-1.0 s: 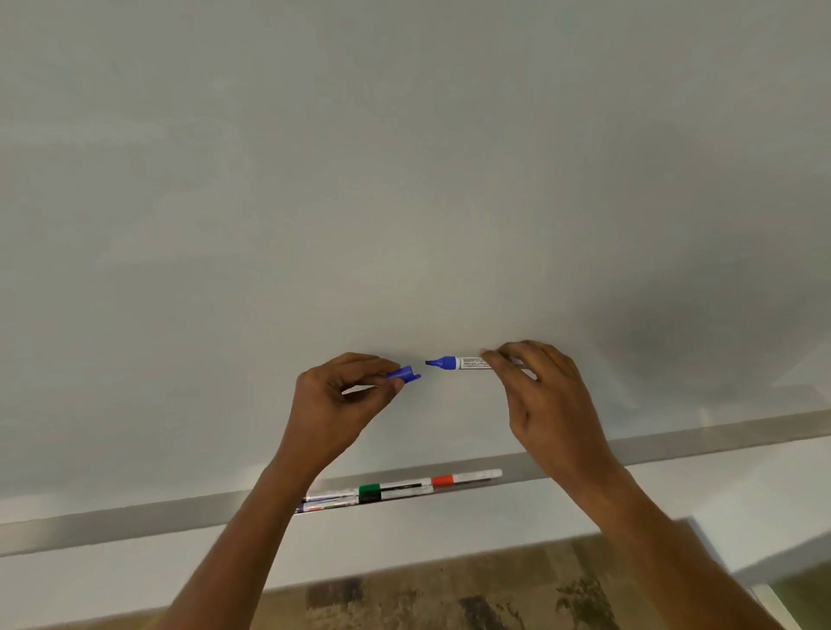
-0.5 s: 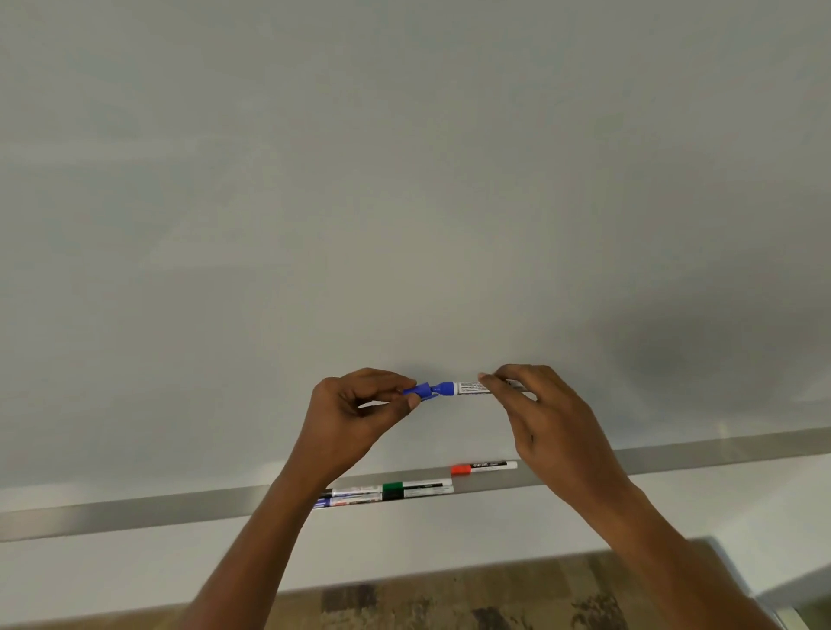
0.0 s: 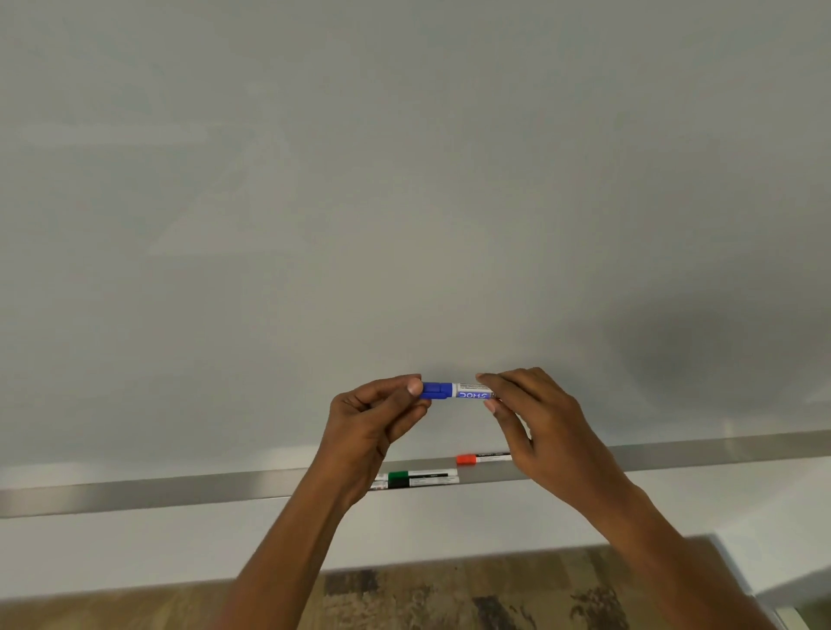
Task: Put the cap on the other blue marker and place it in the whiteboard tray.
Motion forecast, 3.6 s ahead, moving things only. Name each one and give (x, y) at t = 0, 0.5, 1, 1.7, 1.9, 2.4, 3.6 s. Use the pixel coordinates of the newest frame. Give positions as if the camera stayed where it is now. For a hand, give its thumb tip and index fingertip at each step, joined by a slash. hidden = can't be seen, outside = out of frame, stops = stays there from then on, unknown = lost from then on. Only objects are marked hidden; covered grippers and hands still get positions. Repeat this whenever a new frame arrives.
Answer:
blue whiteboard marker: (473, 391) (473, 392) (490, 427) (494, 457) (491, 459) (494, 461) (489, 468)
blue marker cap: (432, 391) (438, 392) (463, 429) (473, 458) (471, 460) (474, 463) (469, 468)
left hand: (413, 391)/(419, 381) (424, 390)/(429, 384) (455, 433)/(453, 423) (466, 457)/(470, 458) (464, 457)/(466, 457) (466, 459)/(466, 462) (469, 466)/(469, 459)
right hand: (493, 403)/(481, 376) (491, 405)/(481, 384) (518, 431)/(508, 416) (519, 458)/(511, 453) (519, 459)/(509, 453) (520, 460)/(512, 459) (510, 477)/(494, 458)

